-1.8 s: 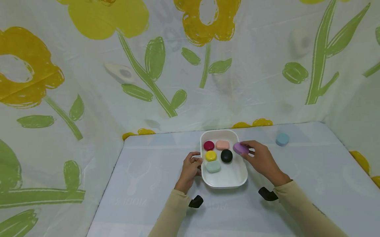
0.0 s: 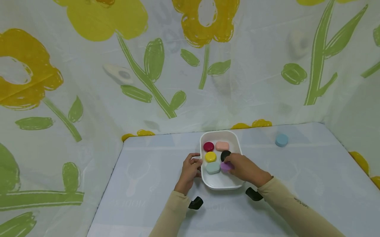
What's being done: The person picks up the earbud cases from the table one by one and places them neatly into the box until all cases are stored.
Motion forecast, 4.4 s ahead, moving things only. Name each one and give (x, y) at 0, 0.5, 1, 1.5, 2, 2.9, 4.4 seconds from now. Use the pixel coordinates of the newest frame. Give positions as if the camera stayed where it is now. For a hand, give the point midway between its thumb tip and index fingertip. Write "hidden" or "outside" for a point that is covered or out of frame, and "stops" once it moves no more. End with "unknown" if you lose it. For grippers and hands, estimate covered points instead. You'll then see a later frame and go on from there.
right hand: (225, 170) (231, 162) (259, 151) (279, 146) (280, 141) (280, 140) (279, 145)

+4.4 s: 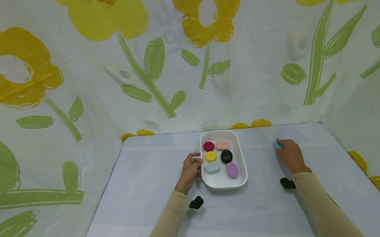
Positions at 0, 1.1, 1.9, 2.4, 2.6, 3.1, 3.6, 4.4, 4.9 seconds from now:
light blue earbud case: (278, 145) (265, 147) (239, 150) (228, 158) (226, 161) (222, 168) (220, 173) (218, 177) (217, 178)
right hand: (279, 145) (263, 148) (237, 151) (226, 160) (223, 164) (218, 172) (217, 177) (214, 182) (214, 182)

